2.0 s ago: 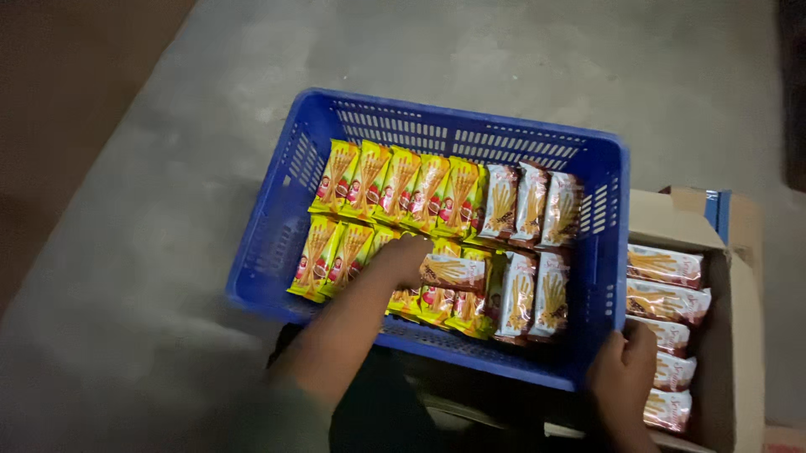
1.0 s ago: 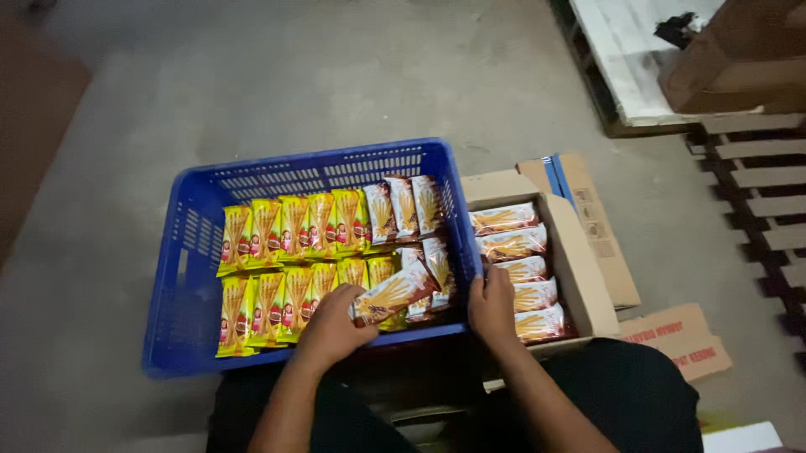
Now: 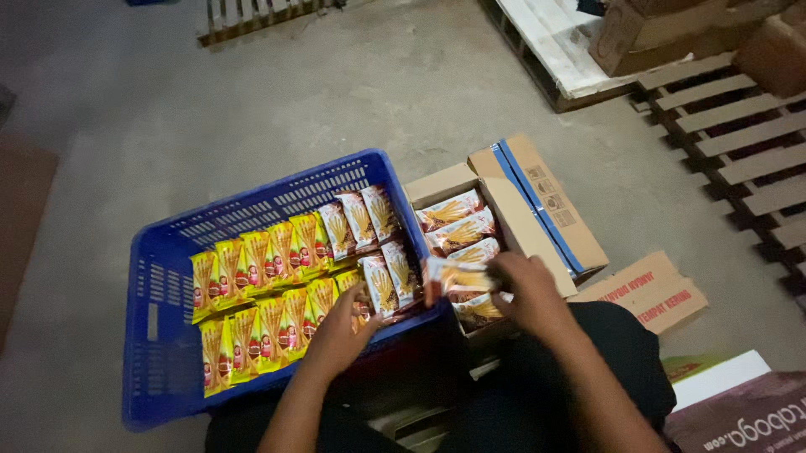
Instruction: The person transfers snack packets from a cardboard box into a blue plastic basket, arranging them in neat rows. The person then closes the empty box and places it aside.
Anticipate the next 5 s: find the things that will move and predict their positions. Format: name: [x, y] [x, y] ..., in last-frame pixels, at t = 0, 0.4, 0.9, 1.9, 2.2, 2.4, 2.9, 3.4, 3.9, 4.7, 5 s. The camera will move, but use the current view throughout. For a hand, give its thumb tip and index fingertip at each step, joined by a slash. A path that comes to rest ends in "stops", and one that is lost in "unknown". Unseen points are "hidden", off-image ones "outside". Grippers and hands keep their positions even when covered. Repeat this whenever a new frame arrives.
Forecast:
white and brown snack packet: [461, 279] [474, 249] stops
white and brown snack packet: [336, 232] [336, 232] [336, 232] [336, 232] [336, 232] [336, 232] [336, 232] [335, 224] [331, 228] [350, 277] [359, 296]
left hand: [380, 318]/[365, 284] [372, 310]/[369, 294] [374, 305]/[375, 295] [369, 308]/[370, 302] [370, 313]/[366, 304] [369, 312]/[365, 303] [336, 230]/[333, 229] [353, 239]/[337, 228] [345, 244]/[313, 228] [351, 300]/[336, 278] [357, 320]/[341, 295]
right hand: [498, 300]/[488, 271] [505, 256]/[490, 232] [492, 267]/[475, 242] [457, 254]/[467, 252] [436, 258]/[438, 259] [443, 259]/[443, 256] [444, 260]/[446, 270] [447, 264]/[448, 265] [450, 265]/[449, 274] [437, 263]/[437, 272] [437, 268]/[434, 267]

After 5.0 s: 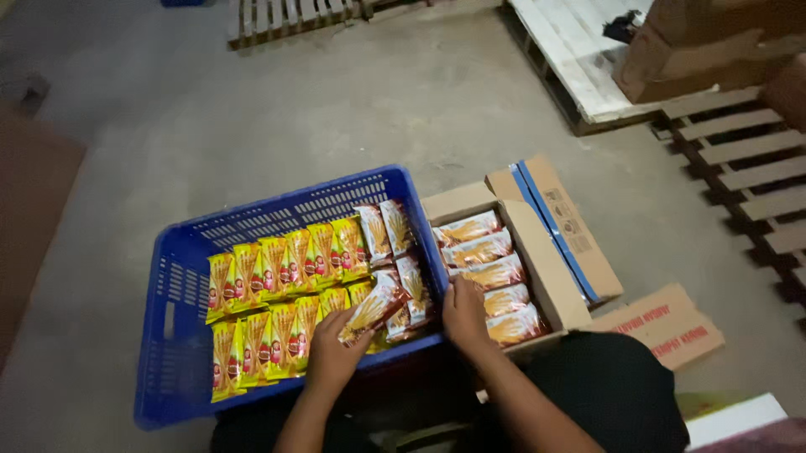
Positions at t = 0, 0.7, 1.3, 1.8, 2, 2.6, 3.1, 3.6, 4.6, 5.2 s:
white and brown snack packet: [373, 310] [453, 353] [516, 290] [494, 302] [493, 302] [496, 300] stops
white and brown snack packet: [397, 317] [397, 317] [397, 317] [397, 317] [397, 317] [397, 317] [397, 317] [397, 317] [397, 317] [393, 300]
left hand: [370, 334]/[356, 308] [449, 369]/[452, 337] [402, 327]/[398, 319] [400, 323]/[402, 320] [401, 324]/[403, 321] [404, 321]/[404, 318] [403, 321]/[401, 320] [400, 321]/[399, 323] [395, 315]/[392, 318] [394, 308]/[381, 301]
right hand: [451, 287]/[448, 285] [485, 363]/[466, 337] [548, 304]/[541, 285] [516, 300]/[504, 287] [515, 313]/[500, 287] [465, 303]/[514, 279] [466, 304]/[515, 278] [460, 278]/[474, 247] [456, 273]/[456, 277] [457, 273]/[460, 281]

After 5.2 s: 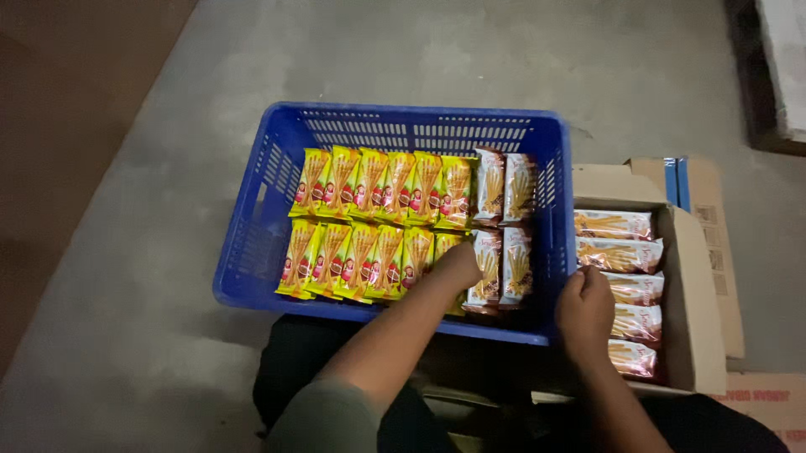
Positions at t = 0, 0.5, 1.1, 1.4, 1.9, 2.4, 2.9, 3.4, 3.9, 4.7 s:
white and brown snack packet: [485, 268] [478, 259] [449, 245] [461, 281] [520, 354] [633, 353] [610, 353] [614, 354] [617, 352] [635, 358]
left hand: [484, 277]/[469, 263] [486, 286]/[455, 249] [436, 269]/[428, 244] [446, 310]/[439, 277] [507, 377]/[515, 334] [534, 340]/[536, 311] [520, 329]/[518, 313] [527, 329]/[522, 314] [526, 326]/[518, 311] [484, 260]/[469, 263]
right hand: [580, 273]/[576, 280] [580, 275]/[574, 282] [580, 272]/[573, 278] [578, 274]/[571, 281] [547, 401]/[541, 334] [657, 390]/[676, 352] [643, 370]/[633, 344] [580, 350]/[659, 347] [584, 338]/[662, 339] [585, 303]/[585, 295]

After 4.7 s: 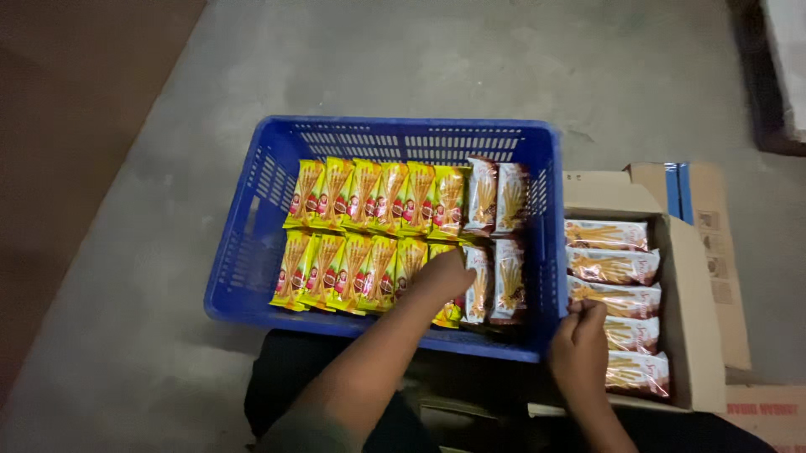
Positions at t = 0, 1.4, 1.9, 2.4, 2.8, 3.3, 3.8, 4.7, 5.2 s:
white and brown snack packet: [476, 283] [446, 265] [495, 294] [556, 379] [652, 310] [601, 232] [598, 230] [597, 232] [608, 237]
left hand: [475, 271]/[460, 274] [435, 288]/[425, 262] [462, 317]/[465, 302] [549, 411]/[556, 373] [517, 346]/[501, 333] [511, 336]/[491, 341] [508, 335]/[487, 336] [508, 334]/[486, 335] [505, 337]/[491, 344]
right hand: [577, 317]/[577, 308] [570, 317]/[560, 321] [579, 333]/[587, 307] [583, 409]/[583, 365] [680, 347]/[679, 324] [628, 259]/[622, 220] [568, 228]/[637, 228] [564, 234]/[634, 223] [575, 357]/[580, 342]

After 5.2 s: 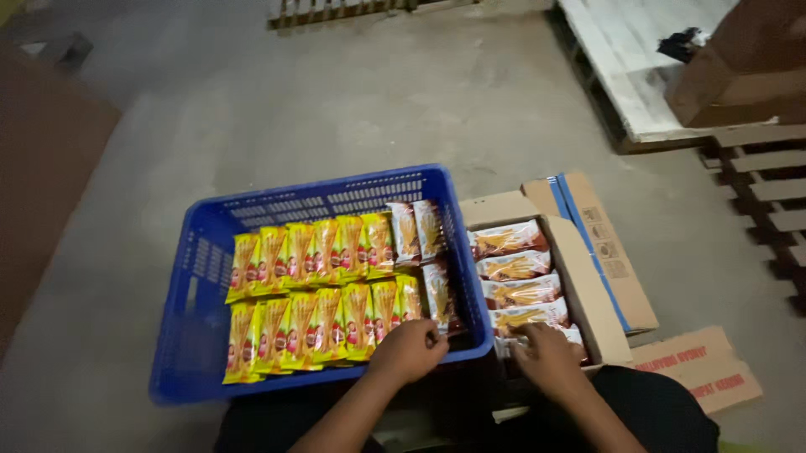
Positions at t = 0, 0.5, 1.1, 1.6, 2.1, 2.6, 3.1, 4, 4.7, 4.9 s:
white and brown snack packet: [440, 294] [440, 294] [435, 290] [424, 283] [397, 289] [459, 351] [503, 373] [515, 269] stops
left hand: [443, 340]/[433, 350] [432, 323]/[429, 334] [460, 319]/[410, 286] [433, 310]/[409, 296] [394, 309]/[385, 288] [435, 379]/[443, 339] [498, 394]/[502, 357] [476, 347]/[465, 350] stops
right hand: [511, 346]/[513, 333] [504, 354]/[502, 345] [505, 358]/[505, 345] [508, 358]/[504, 345] [499, 354]/[496, 341] [518, 357]/[508, 339] [523, 394]/[524, 365] [551, 274]/[525, 253] [484, 270]/[536, 248] [479, 272]/[531, 249]

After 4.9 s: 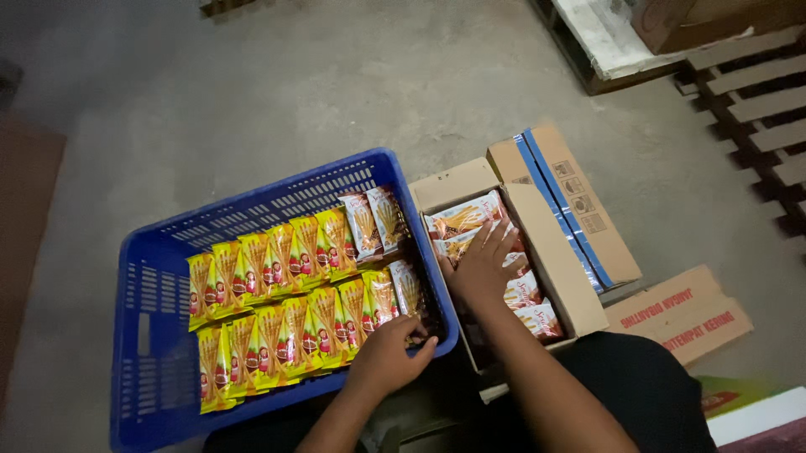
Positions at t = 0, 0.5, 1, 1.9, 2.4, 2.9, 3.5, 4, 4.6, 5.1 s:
white and brown snack packet: [408, 288] [408, 288] [408, 288] [405, 291] [398, 288] [373, 297] [409, 351] [442, 373] [494, 273] [489, 274]
left hand: [436, 341]/[424, 343] [433, 342]/[419, 348] [427, 341]/[417, 345] [432, 310]/[385, 289] [411, 307]/[382, 304] [371, 320]/[359, 307] [384, 384]/[389, 345] [433, 405]/[429, 347] [406, 352]/[400, 342] [407, 343]/[402, 337]
right hand: [441, 255]/[492, 222] [439, 262]/[491, 223] [488, 325]/[496, 314] [499, 362]/[494, 365] [501, 362]/[494, 362] [495, 358]/[491, 363] [463, 367]/[449, 333] [486, 398]/[462, 363] [517, 281]/[504, 260] [475, 291]/[497, 246]

